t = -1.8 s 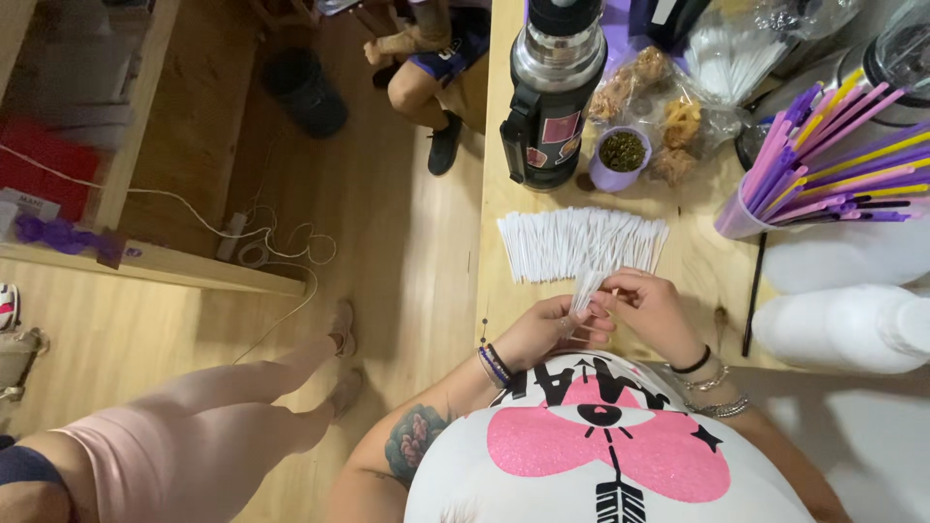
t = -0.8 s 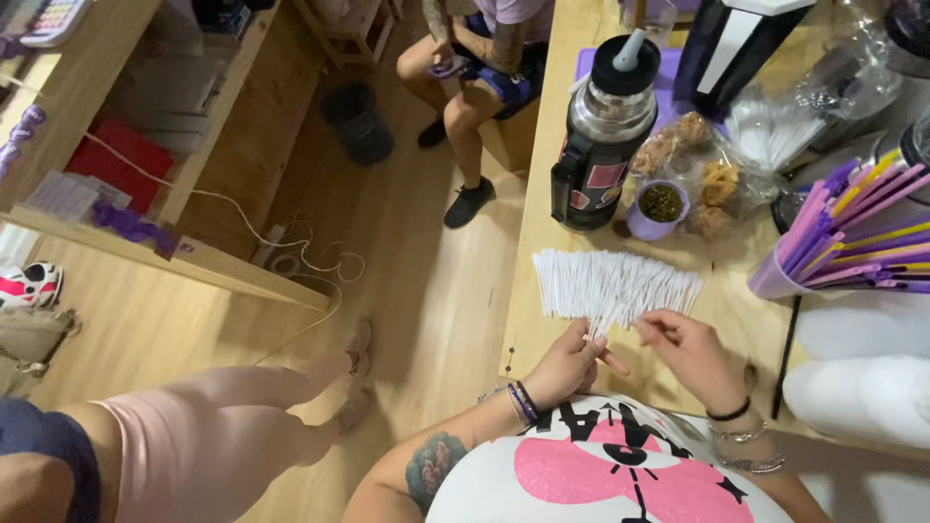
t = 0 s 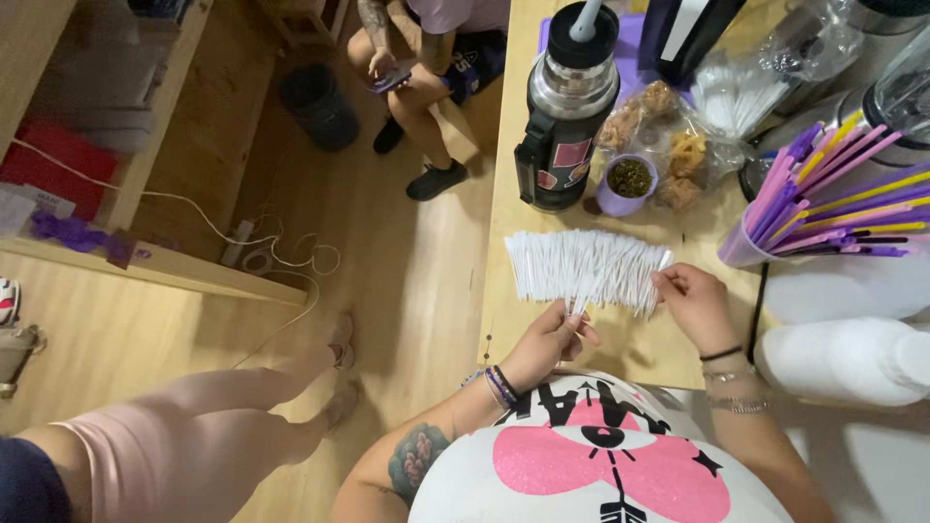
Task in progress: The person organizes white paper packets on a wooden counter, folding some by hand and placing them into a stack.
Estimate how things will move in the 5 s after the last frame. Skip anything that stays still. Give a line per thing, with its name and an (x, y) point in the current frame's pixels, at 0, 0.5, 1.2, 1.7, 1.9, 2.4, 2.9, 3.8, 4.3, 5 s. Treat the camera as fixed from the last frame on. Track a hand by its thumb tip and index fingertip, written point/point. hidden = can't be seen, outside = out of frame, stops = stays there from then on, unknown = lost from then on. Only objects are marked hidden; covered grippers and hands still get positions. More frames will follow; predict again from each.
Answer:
small bunch of white stirrers: (575, 302) (583, 316) (566, 299) (570, 301) (575, 299) (377, 245) (349, 259) (393, 263) (407, 249) (589, 287)
left hand: (577, 315)/(586, 319) (594, 331)/(596, 331) (567, 311)/(580, 319) (575, 313)/(586, 322) (574, 315)/(584, 327) (413, 246)/(415, 226) (378, 266)/(388, 263) (424, 283)/(430, 283) (432, 269)/(448, 278) (583, 306)/(598, 321)
right hand: (656, 278)/(657, 283) (594, 314)/(593, 318) (651, 271)/(662, 285) (584, 305)/(586, 312) (633, 275)/(630, 284) (672, 264)/(672, 276) (664, 265)/(673, 289) (675, 264)/(671, 283) (665, 264)/(668, 282) (595, 290)/(590, 287)

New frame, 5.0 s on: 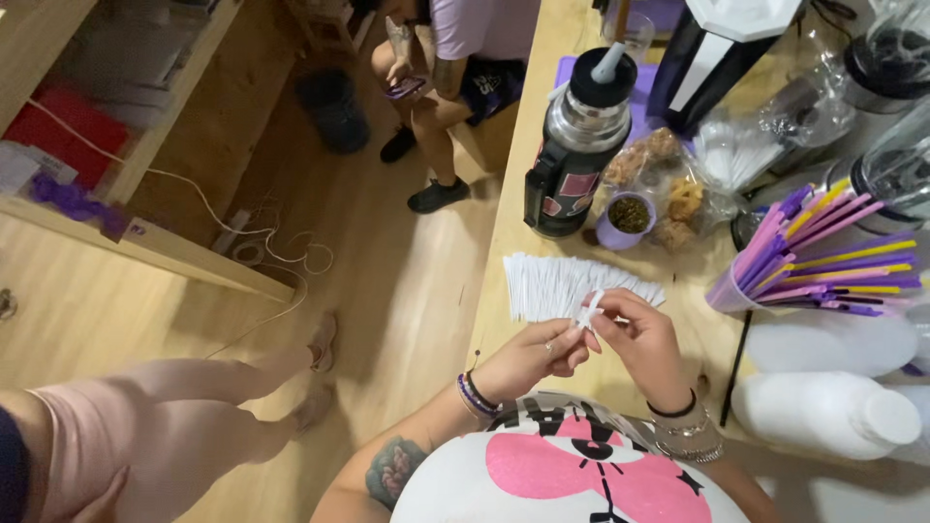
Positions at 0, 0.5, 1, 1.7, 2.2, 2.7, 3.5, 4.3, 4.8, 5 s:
small bunch of white stirrers: (587, 311) (589, 319) (586, 321) (589, 320) (607, 331) (589, 334) (590, 323) (601, 351) hidden hidden
left hand: (579, 329)/(592, 345) (582, 328)/(596, 345) (584, 326)/(598, 333) (584, 331)/(593, 341) (594, 347)/(599, 355) (575, 349)/(588, 334) (576, 338)/(576, 345) (584, 347)/(578, 348) (612, 340)/(612, 323) (633, 305)/(636, 299)
right hand: (592, 315)/(587, 312) (594, 315)/(592, 327) (599, 309)/(608, 307) (642, 297)/(633, 300) (632, 306)/(625, 308) (657, 272)/(657, 265) (645, 291)/(648, 275) (655, 285)/(664, 277) (624, 352)/(622, 357) (657, 336)/(664, 332)

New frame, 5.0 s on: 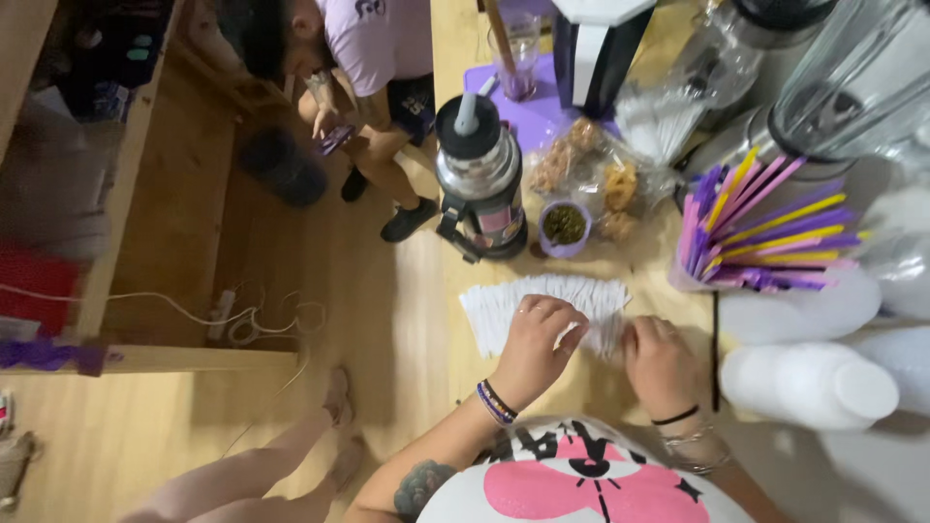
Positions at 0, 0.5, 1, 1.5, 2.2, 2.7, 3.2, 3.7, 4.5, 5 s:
bunch of white stirrers: hidden hidden hidden hidden hidden (614, 145) (529, 279) (524, 352) (531, 387) (550, 389)
left hand: (583, 326)/(584, 321) (680, 69)/(696, 72) (662, 103)/(660, 95) (673, 106)/(671, 112) (719, 45)/(736, 45) (575, 191)/(579, 203) (511, 296)/(510, 299) (500, 360)/(502, 357) (512, 391)/(506, 391) (529, 366)/(527, 351)
right hand: (628, 335)/(634, 329) (648, 377)/(652, 398) (633, 366)/(645, 384) (627, 361)/(633, 382) (639, 358)/(657, 331) (604, 322)/(624, 284) (641, 320)/(642, 296) (639, 309)/(648, 289) (645, 308)/(644, 293) (545, 378)/(537, 335)

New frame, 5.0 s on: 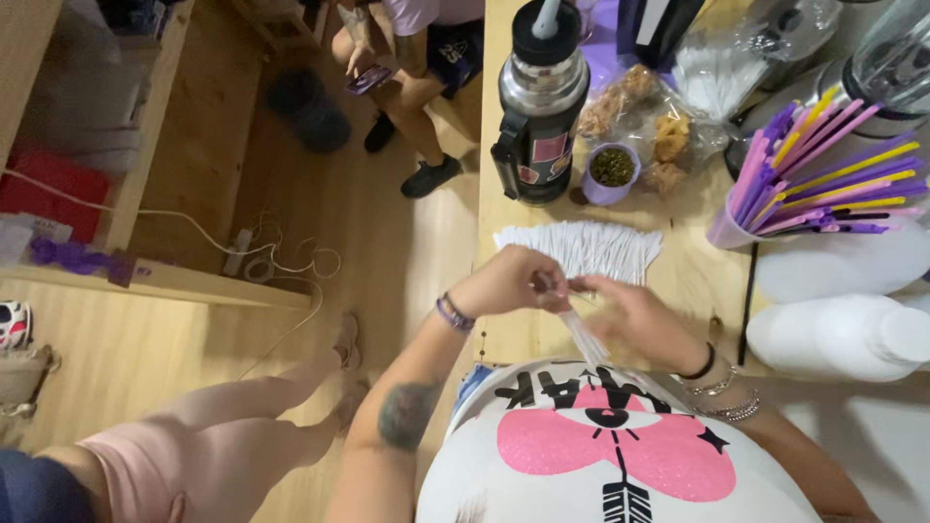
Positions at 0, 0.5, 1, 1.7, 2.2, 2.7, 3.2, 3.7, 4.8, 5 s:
bunch of white stirrers: (581, 334) (577, 297) (569, 313) (576, 306) (563, 300) (558, 308) (561, 310) (560, 310) (559, 290) (553, 291)
single white stirrer: hidden hidden hidden hidden (616, 307) (637, 293) hidden hidden hidden hidden
left hand: (563, 310)/(561, 296) (582, 301)/(582, 256) (590, 309)/(599, 329) (587, 323)/(600, 317) (568, 319)/(574, 320) (563, 321)/(571, 325) (571, 320)/(578, 319) (566, 326)/(576, 329) (566, 297)/(572, 306) (561, 303)/(559, 307)
right hand: (578, 323)/(571, 284) (566, 322)/(561, 328) (591, 350)/(560, 338) (590, 307)/(593, 315) (630, 281)/(629, 286) (635, 259)/(639, 269) (582, 308)/(581, 311) (622, 271)/(622, 269) (592, 281)/(588, 290) (606, 265)/(609, 270)

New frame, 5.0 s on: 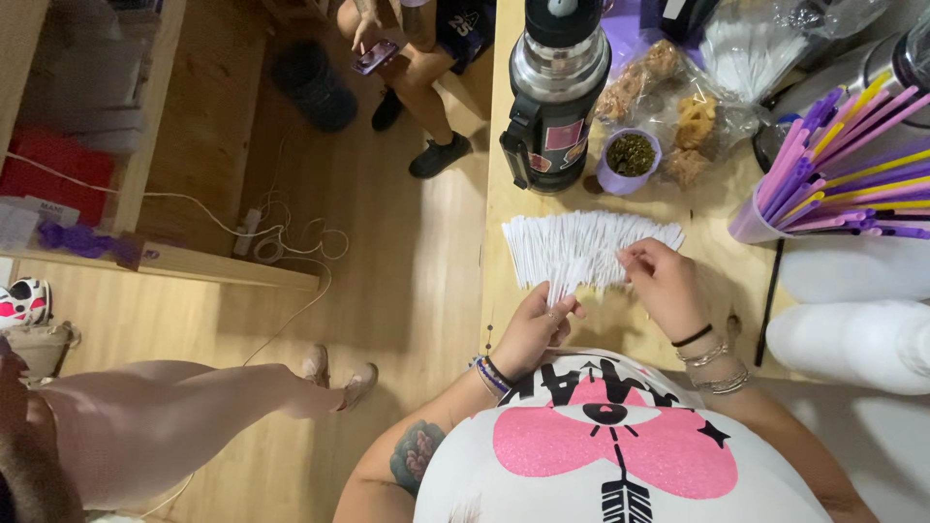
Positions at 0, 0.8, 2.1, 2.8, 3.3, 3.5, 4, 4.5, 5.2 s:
bunch of white stirrers: (564, 282) (560, 282) (605, 239) (621, 239) (619, 238) (612, 269) (623, 277) (621, 290) (645, 308)
left hand: (571, 295)/(570, 298) (568, 289)/(573, 297) (594, 256)/(586, 235) (606, 254)/(594, 247) (601, 257)/(589, 251) (590, 284)/(590, 261) (609, 309)/(622, 275) (606, 307)/(599, 286) (627, 313)/(628, 296)
right hand: (620, 255)/(623, 261) (609, 259)/(609, 279) (661, 258)/(667, 260) (674, 266)/(667, 247) (662, 256)/(653, 241) (681, 258)/(675, 247) (686, 263)/(682, 247) (666, 260)/(667, 218) (659, 259)/(657, 217)

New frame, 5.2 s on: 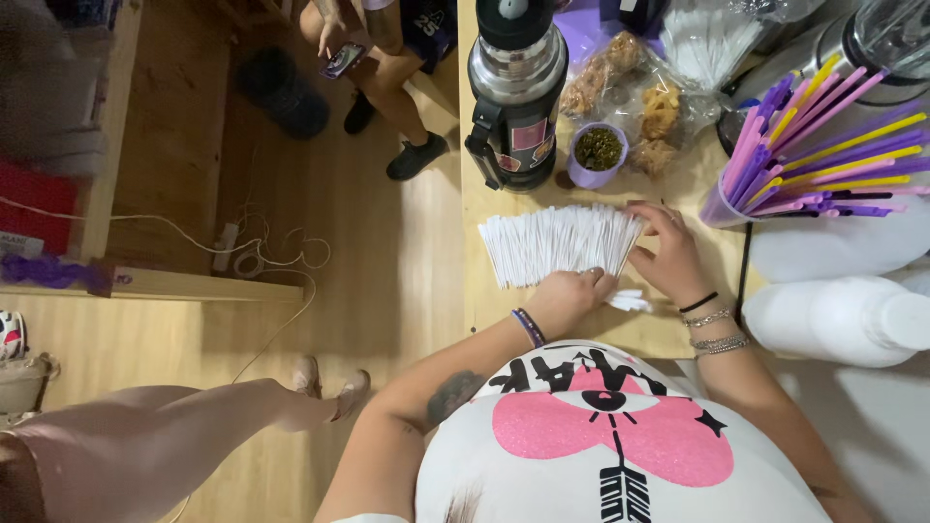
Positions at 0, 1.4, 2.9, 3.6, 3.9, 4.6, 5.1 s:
bunch of white stirrers: (623, 299) (593, 317) (563, 290) (535, 276) (543, 279) (531, 277) (537, 275)
left hand: (607, 305)/(607, 289) (587, 326)/(612, 316) (567, 306)/(579, 327) (540, 289)/(557, 289) (550, 288)/(557, 287) (539, 289)/(537, 294) (543, 286)/(544, 293)
right hand: (634, 250)/(630, 209) (610, 226)/(585, 206) (571, 291)/(571, 299) (583, 231)/(589, 241) (557, 281)/(554, 279) (569, 257)/(569, 266) (568, 238)/(571, 256)

